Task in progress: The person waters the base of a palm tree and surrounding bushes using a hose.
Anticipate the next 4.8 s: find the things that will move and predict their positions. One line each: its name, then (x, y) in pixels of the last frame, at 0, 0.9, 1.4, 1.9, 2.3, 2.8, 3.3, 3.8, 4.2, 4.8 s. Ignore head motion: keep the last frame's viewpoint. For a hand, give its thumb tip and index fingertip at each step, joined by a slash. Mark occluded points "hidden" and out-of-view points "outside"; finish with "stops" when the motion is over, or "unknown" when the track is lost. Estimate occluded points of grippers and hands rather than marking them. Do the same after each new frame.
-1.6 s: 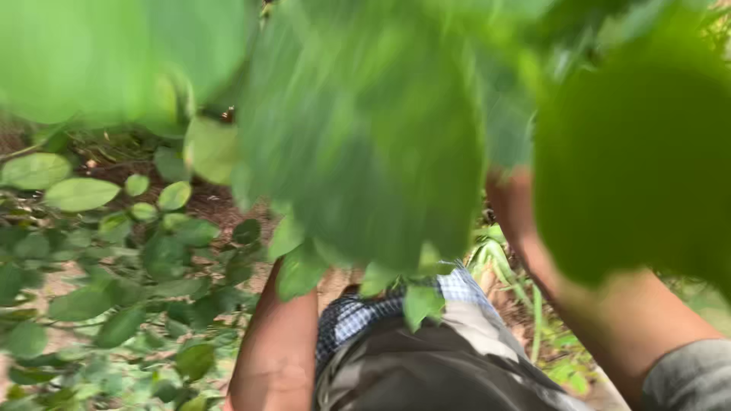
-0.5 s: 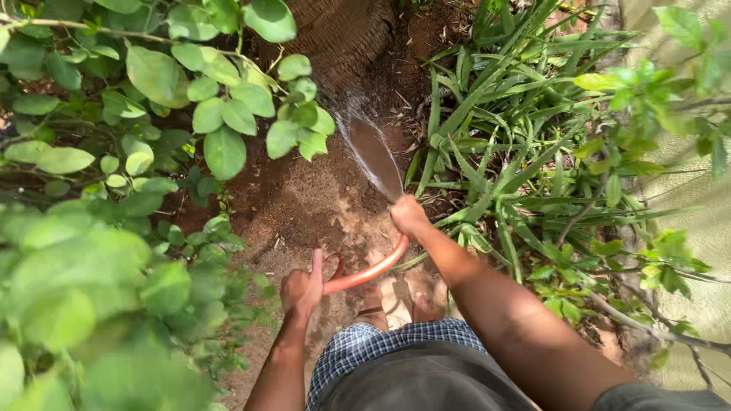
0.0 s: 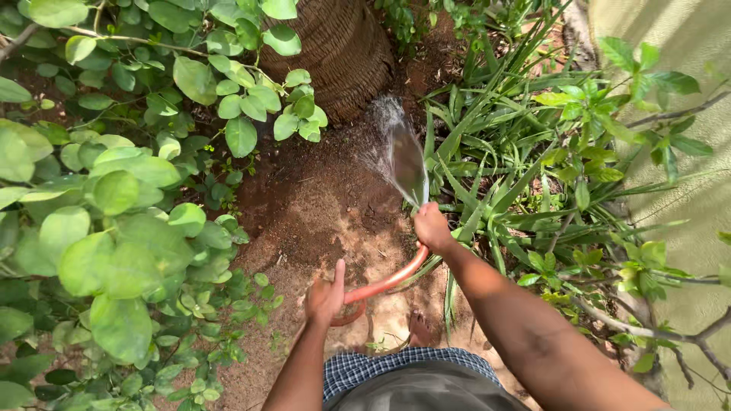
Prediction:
orange garden hose: (391, 282) (400, 204) (414, 155) (408, 162) (404, 166) (426, 154) (412, 155) (395, 155) (395, 144) (398, 122)
left hand: (340, 264)/(335, 297) (377, 193)/(374, 225) (379, 135)/(382, 170) (366, 136)/(365, 175) (363, 142)/(363, 176) (385, 130)/(381, 162) (372, 131)/(368, 158) (363, 135)/(360, 171) (370, 118)/(376, 159) (353, 94)/(364, 133)
right hand: (418, 214)/(424, 211) (421, 143)/(430, 139) (429, 102)/(434, 102) (434, 112)/(441, 110) (427, 113)/(436, 117) (444, 108)/(454, 106) (437, 109)/(447, 108) (418, 104)/(425, 109) (411, 95)/(424, 94) (418, 74)/(429, 76)

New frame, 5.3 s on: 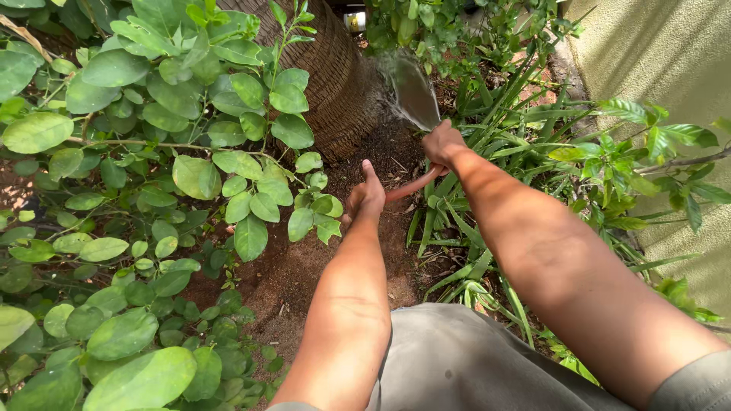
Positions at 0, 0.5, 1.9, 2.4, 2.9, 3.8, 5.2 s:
orange garden hose: (413, 186) (417, 189) (420, 199) (415, 204) (409, 198) (409, 201) (445, 197)
left hand: (365, 160)/(374, 196) (368, 163)/(376, 197) (376, 170)/(383, 202) (374, 179)/(378, 209) (370, 180)/(378, 215) (371, 181)/(376, 215) (428, 173)/(437, 205)
right hand: (434, 132)/(446, 132) (436, 140)/(445, 138) (441, 152)/(454, 150) (434, 154)/(442, 151) (425, 142)/(433, 137) (428, 149)/(436, 145) (457, 142)/(468, 134)

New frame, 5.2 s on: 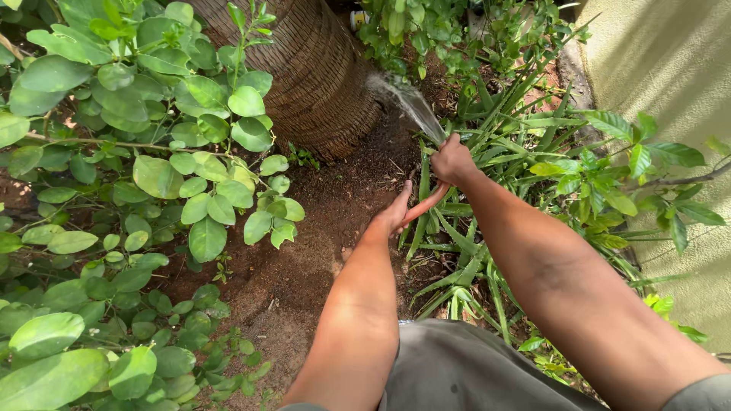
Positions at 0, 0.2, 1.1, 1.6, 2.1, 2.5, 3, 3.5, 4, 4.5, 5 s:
left hand: (407, 181)/(419, 213) (408, 182)/(418, 210) (400, 202)/(393, 221) (407, 195)/(406, 211) (413, 193)/(407, 206) (408, 199)/(405, 217) (403, 201)/(398, 221) (399, 206)/(397, 228) (399, 203)/(399, 225) (397, 197)/(399, 218) (396, 188)/(401, 213)
right hand: (438, 151)/(451, 143) (436, 150)/(449, 142) (430, 167)/(442, 160) (438, 159)/(449, 153) (441, 160)/(455, 155) (441, 168)/(454, 162) (437, 172)/(453, 167) (434, 175)/(448, 170) (433, 174)/(446, 169) (434, 167)/(446, 163) (434, 155)/(447, 151)

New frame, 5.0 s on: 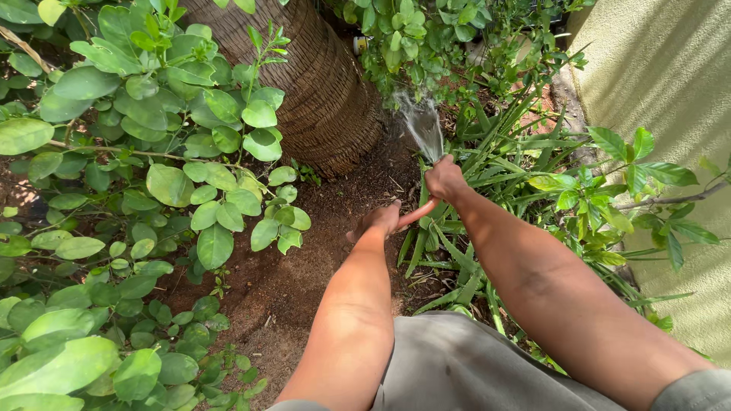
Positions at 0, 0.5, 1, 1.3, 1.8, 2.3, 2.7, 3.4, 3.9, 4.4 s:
orange garden hose: (418, 213) (419, 213) (418, 220) (416, 221) (416, 221) (416, 222) (427, 221) (463, 244) (478, 242) (491, 239)
left hand: (396, 202)/(400, 227) (395, 200)/(397, 227) (398, 208)/(398, 234) (396, 210)/(396, 235) (394, 214)/(397, 236) (396, 215)/(399, 235) (407, 219)/(407, 235) (451, 229)/(446, 255) (475, 224)/(473, 250) (481, 224)/(476, 251)
right hand: (432, 170)/(445, 167) (433, 170)/(447, 165) (431, 176)/(445, 167) (428, 177)/(439, 168) (426, 178)/(436, 170) (426, 179)/(435, 171) (461, 169)/(449, 182) (511, 189)/(503, 201) (508, 184)/(498, 193) (513, 189)/(501, 192)

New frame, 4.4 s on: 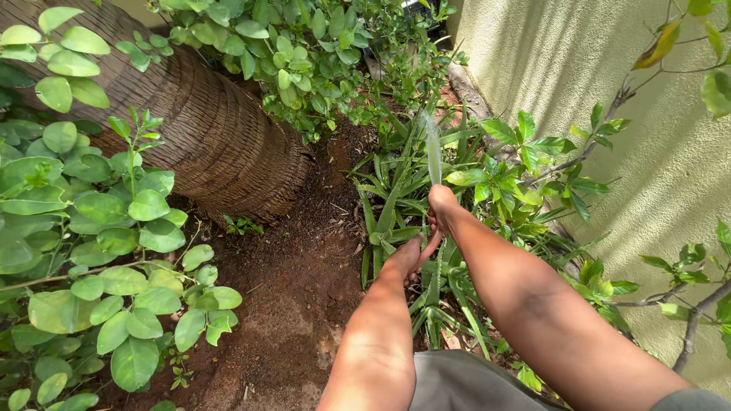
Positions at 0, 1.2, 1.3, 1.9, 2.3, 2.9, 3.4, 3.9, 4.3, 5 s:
orange garden hose: (432, 245) (428, 259) (427, 258) (422, 244) (420, 242) (414, 260) (404, 273) (406, 278) (407, 280) (402, 284)
left hand: (419, 234)/(422, 259) (418, 240)/(418, 274) (419, 235)/(422, 268) (406, 220)/(413, 242) (405, 216)/(409, 234) (412, 220)/(389, 219) (430, 244)/(389, 183) (427, 241)/(387, 189) (427, 240)/(391, 191) (423, 258)/(387, 196)
right hand: (436, 193)/(428, 199) (435, 210)/(431, 219) (438, 206)/(432, 216) (431, 189)/(427, 196) (431, 185)/(427, 194) (429, 182)/(423, 191) (423, 182)/(416, 187) (424, 190)/(420, 199) (429, 195)/(420, 202) (423, 199)/(416, 208)

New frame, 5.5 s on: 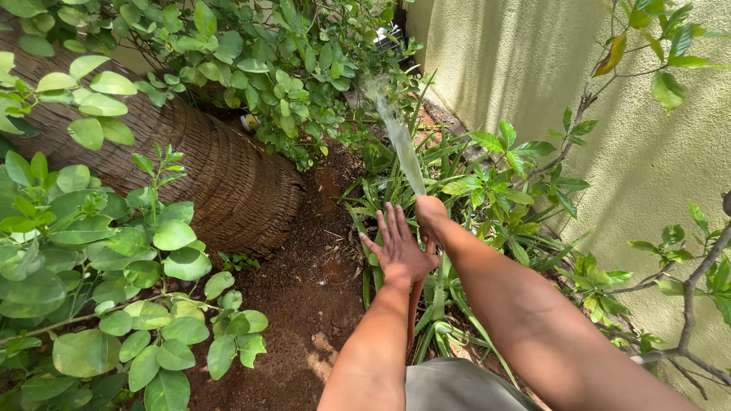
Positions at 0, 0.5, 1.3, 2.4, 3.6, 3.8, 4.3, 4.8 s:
orange garden hose: (416, 292) (418, 294) (415, 303) (408, 337) (449, 355) (443, 363) outside outside
left hand: (433, 248)/(392, 205) (440, 262)/(396, 209) (438, 277)/(398, 220) (430, 307)/(397, 260) (478, 343)/(441, 281) (471, 349)/(436, 288) (450, 386)/(421, 332) outside/(419, 352)
right hand: (422, 203)/(416, 214) (424, 207)/(418, 215) (426, 221)/(419, 231) (422, 253)/(417, 262) (460, 272)/(449, 275) (458, 280)/(450, 283) (449, 317)/(441, 319) (448, 333)/(441, 328)

